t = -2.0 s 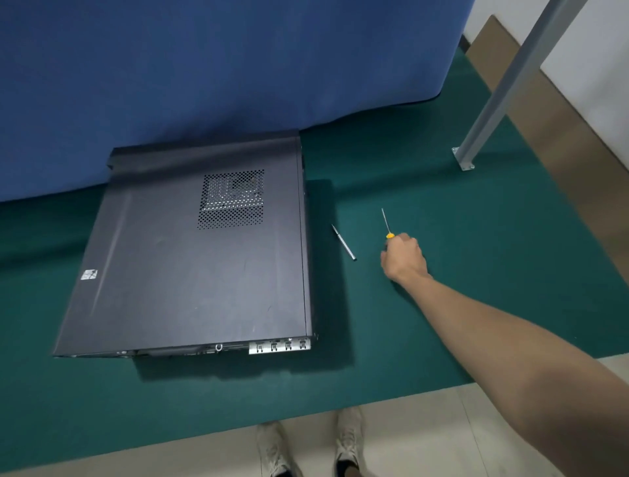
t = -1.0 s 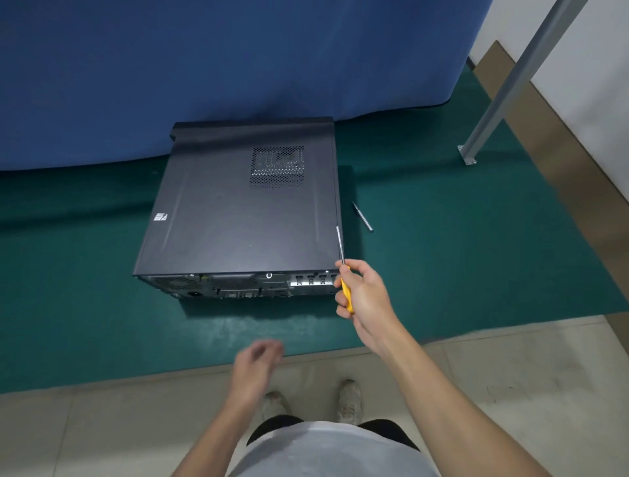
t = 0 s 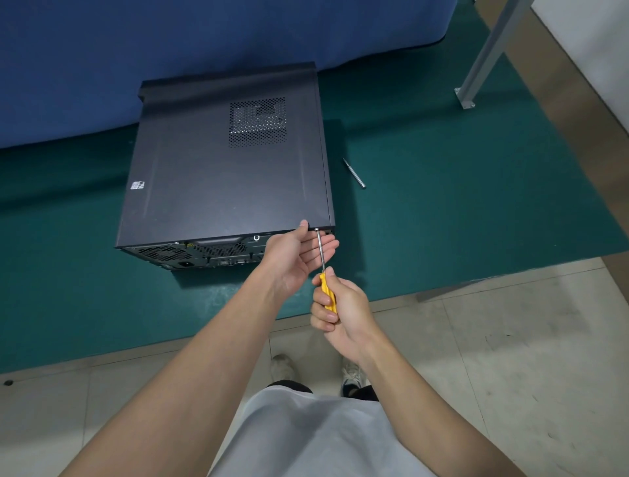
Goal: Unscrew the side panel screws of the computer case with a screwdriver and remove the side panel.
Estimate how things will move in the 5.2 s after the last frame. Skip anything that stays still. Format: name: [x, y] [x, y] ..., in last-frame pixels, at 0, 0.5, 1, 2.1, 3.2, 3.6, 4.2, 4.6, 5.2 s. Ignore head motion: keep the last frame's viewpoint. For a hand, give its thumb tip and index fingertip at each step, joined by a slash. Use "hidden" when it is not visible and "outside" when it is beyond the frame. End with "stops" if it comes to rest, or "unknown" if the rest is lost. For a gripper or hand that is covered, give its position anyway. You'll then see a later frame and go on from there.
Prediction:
yellow-handled screwdriver: [324, 274] [322, 271] [320, 262] [320, 273] [320, 275] [313, 277] [322, 276] stops
left hand: [310, 225]/[326, 237] [309, 224]/[325, 238] [324, 246]/[326, 241] [324, 243]/[317, 238] [321, 243]/[323, 239] [319, 243]/[321, 240] [325, 239]/[323, 239] [319, 238]/[321, 237] [320, 231]/[322, 237]
right hand: [325, 269]/[316, 284] [322, 266]/[314, 279] [320, 264]/[311, 281] [307, 297]/[315, 290] [307, 293]/[301, 286] [307, 283]/[298, 285] [306, 295]/[307, 292] [312, 296]/[310, 287] [314, 290]/[318, 282]

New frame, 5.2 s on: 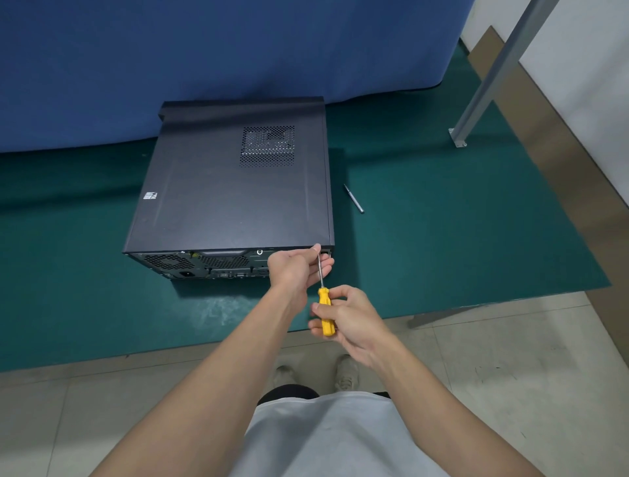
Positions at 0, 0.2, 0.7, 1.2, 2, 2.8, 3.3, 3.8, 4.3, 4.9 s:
yellow-handled screwdriver: [323, 291] [326, 291] [325, 290] [349, 296] [385, 209] [374, 186] [370, 199] [310, 268] [308, 293] [307, 291]
small silver screw: [318, 249] [318, 249] [319, 249] [324, 256] [358, 219] [370, 200] [375, 192] stops
left hand: [320, 249]/[322, 255] [320, 249]/[322, 255] [315, 237]/[323, 256] [323, 252]/[326, 257] [347, 226]/[341, 208] [306, 195]/[288, 178] [291, 207]/[288, 196] [270, 239]/[269, 263] [275, 238]/[308, 261] [274, 237]/[309, 259]
right hand: [311, 305]/[316, 298] [322, 293]/[313, 303] [319, 291]/[313, 301] [336, 304]/[345, 307] [357, 217]/[359, 221] [381, 191]/[382, 191] [363, 201]/[365, 212] [303, 269]/[296, 281] [305, 291]/[297, 303] [306, 287]/[294, 297]

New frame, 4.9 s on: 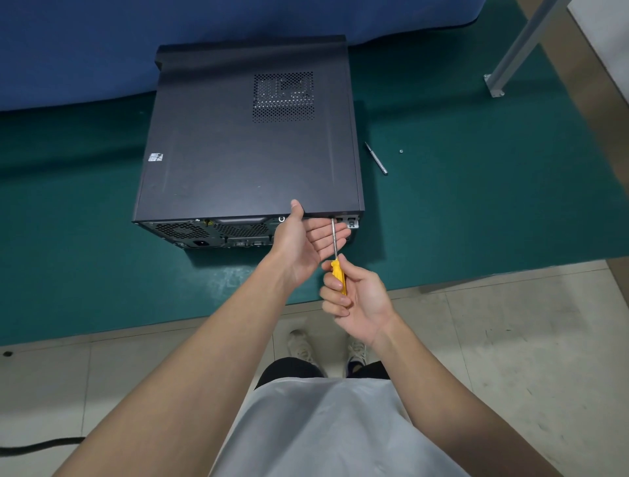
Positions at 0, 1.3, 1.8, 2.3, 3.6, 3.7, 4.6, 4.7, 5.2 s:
yellow-handled screwdriver: [336, 262] [333, 262] [333, 263] [337, 262] [336, 262] [336, 262] [337, 263] [338, 263] [354, 271]
left hand: [298, 203]/[336, 226] [340, 233]/[333, 226] [336, 230]/[332, 226] [337, 236]/[340, 228] [338, 230]/[341, 227] [339, 229]/[336, 225] [334, 227]/[338, 224] [338, 222]/[340, 224] [334, 221]/[340, 225]
right hand: [334, 257]/[322, 268] [319, 282]/[321, 280] [322, 287]/[329, 274] [322, 288]/[313, 280] [322, 288]/[316, 280] [320, 292]/[322, 281] [328, 281]/[321, 276] [326, 282]/[329, 274] [355, 294]/[354, 284]

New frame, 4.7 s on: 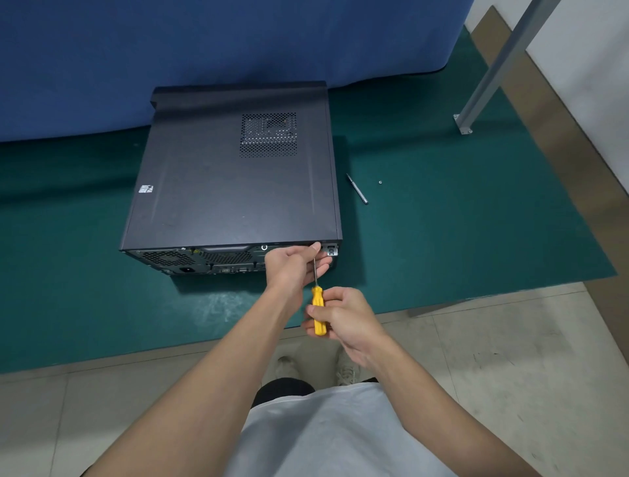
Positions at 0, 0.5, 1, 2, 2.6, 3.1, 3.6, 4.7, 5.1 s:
yellow-handled screwdriver: [317, 289] [333, 297] [369, 240] [380, 179] [373, 166] [273, 187] [198, 269] [178, 295] [175, 293]
small silver screw: hidden hidden [337, 244] hidden hidden [367, 185] stops
left hand: [317, 250]/[319, 252] [314, 249]/[320, 252] [335, 243]/[337, 247] [297, 189]/[279, 172] [287, 192]/[277, 177] [185, 212]/[191, 237] [172, 239]/[188, 261] [175, 240]/[194, 256] [174, 240]/[193, 257]
right hand: [306, 308]/[308, 300] [334, 320]/[333, 310] [339, 239]/[341, 242] [382, 183]/[381, 185] [369, 171]/[375, 167] [265, 190]/[265, 196] [191, 269]/[185, 283] [178, 292]/[165, 306] [177, 291]/[159, 301]

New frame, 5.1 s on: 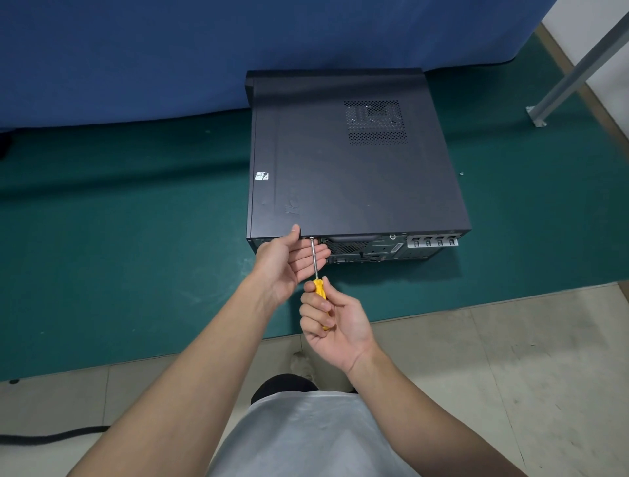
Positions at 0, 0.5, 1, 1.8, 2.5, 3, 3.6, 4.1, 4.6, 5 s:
yellow-handled screwdriver: [318, 281] [312, 273] [308, 284] [305, 282] [310, 283] [314, 283] [313, 284] [316, 283] stops
left hand: [303, 228]/[319, 245] [303, 228]/[319, 246] [317, 249]/[320, 248] [317, 248]/[314, 247] [314, 247]/[319, 249] [314, 247]/[319, 246] [316, 248]/[319, 248] [315, 247]/[318, 246] [319, 242]/[318, 245] [320, 249]/[315, 245]
right hand: [316, 280]/[307, 290] [313, 276]/[296, 297] [299, 287]/[290, 297] [284, 307]/[301, 305] [290, 306]/[300, 297] [302, 306]/[300, 296] [302, 309]/[301, 298] [301, 312]/[306, 297] [301, 312]/[307, 298] [309, 296]/[307, 297]

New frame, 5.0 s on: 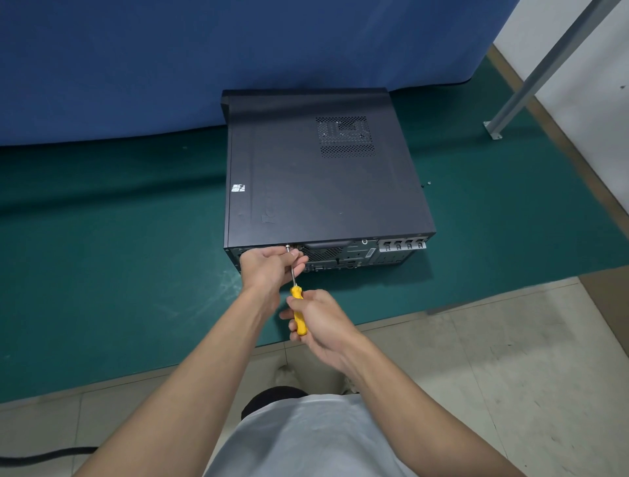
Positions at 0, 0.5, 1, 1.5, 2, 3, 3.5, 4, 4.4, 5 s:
yellow-handled screwdriver: [296, 289] [293, 288] [310, 292] [315, 282] [322, 271] [323, 250] [323, 249] [329, 250] [331, 244] [408, 188]
small silver screw: [288, 247] [290, 247] [292, 247] hidden hidden hidden hidden hidden hidden [385, 199]
left hand: [296, 256]/[292, 253] [290, 246]/[294, 252] [292, 248]/[295, 252] [289, 248]/[290, 251] [288, 250]/[293, 252] [289, 246]/[297, 250] [287, 249]/[291, 252] [288, 245]/[294, 250] [289, 253]/[294, 253] [379, 203]/[381, 202]
right hand: [287, 302]/[285, 302] [280, 298]/[289, 303] [304, 305]/[315, 303] [308, 295]/[315, 293] [315, 282]/[320, 280] [316, 264]/[320, 263] [313, 262]/[318, 260] [321, 265]/[325, 262] [320, 257]/[325, 257] [384, 196]/[385, 204]

